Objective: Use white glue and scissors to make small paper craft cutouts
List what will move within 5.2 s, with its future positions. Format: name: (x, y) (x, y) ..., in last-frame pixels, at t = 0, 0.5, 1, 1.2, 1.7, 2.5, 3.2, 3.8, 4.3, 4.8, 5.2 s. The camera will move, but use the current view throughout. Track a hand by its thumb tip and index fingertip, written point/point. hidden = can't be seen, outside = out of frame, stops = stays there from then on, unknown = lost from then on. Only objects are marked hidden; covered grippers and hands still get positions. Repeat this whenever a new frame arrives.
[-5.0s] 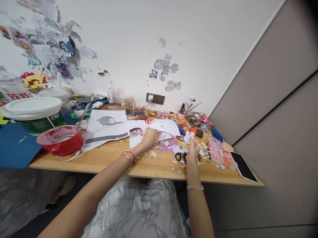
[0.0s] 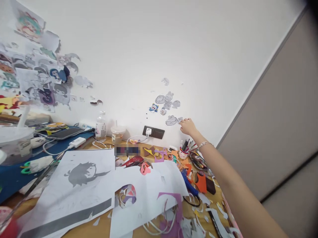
right hand: (182, 127)/(179, 125) (172, 119)/(174, 116) (168, 157)/(161, 152) (181, 190)/(171, 186) outside outside outside outside outside outside outside

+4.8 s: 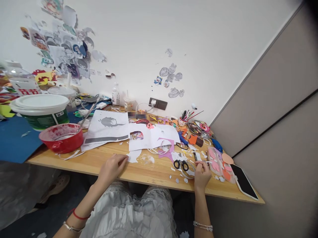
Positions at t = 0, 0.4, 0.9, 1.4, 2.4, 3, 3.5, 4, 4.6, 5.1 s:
thin white paper strip: (202, 162) (203, 162) (203, 164) (202, 163) (200, 163) (200, 162) (197, 154) (198, 151) hidden hidden
left hand: (127, 159)/(128, 159) (126, 158)/(127, 158) (125, 157)/(124, 156) stops
right hand: (200, 165)/(195, 163) (200, 165)/(195, 163) (201, 167)/(196, 165) (199, 166)/(194, 165) (197, 166)/(193, 166) (198, 164)/(193, 162) (192, 155)/(189, 157) (199, 153)/(196, 148) (200, 153)/(199, 150) (198, 151)/(198, 146)

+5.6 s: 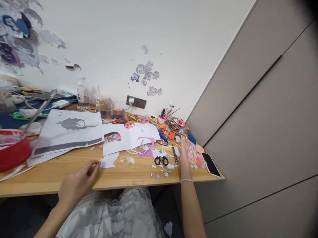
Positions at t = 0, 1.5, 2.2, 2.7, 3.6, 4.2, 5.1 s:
right hand: (180, 141)/(182, 140) (141, 183)/(138, 177) (139, 182)/(136, 181) (147, 174)/(143, 174) (149, 176)/(144, 179) stops

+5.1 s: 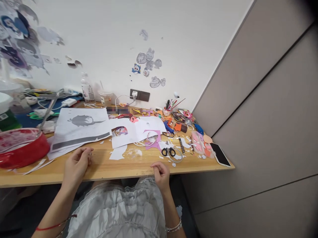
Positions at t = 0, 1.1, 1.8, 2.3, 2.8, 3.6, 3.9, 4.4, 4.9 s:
right hand: (155, 166)/(150, 168) (153, 167)/(148, 169) (136, 181)/(137, 175) (113, 196)/(115, 194) (116, 195)/(119, 184) (113, 197)/(115, 187) (112, 195)/(118, 189) (113, 196)/(115, 187) (173, 160)/(176, 159)

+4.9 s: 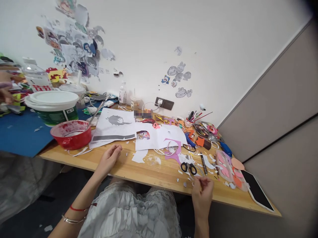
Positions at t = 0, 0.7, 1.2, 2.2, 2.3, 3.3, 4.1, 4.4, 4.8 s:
black-handled scissors: (188, 167) (188, 167) (188, 167) (188, 167) (188, 167) (193, 153) (190, 155) (191, 154) (188, 151)
left hand: (124, 146)/(123, 152) (125, 152)/(128, 149) (127, 154)/(129, 151) (125, 154)/(126, 152) (125, 154)/(126, 151) (127, 155)/(127, 154) (128, 155)/(128, 154) (127, 155)/(127, 154) (177, 148)/(173, 149)
right hand: (194, 179)/(198, 180) (200, 188)/(194, 186) (200, 188)/(194, 186) (201, 186)/(194, 185) (201, 182)/(197, 178) (194, 154)/(197, 148) (191, 156)/(188, 153) (193, 157)/(189, 152) (186, 154)/(181, 149)

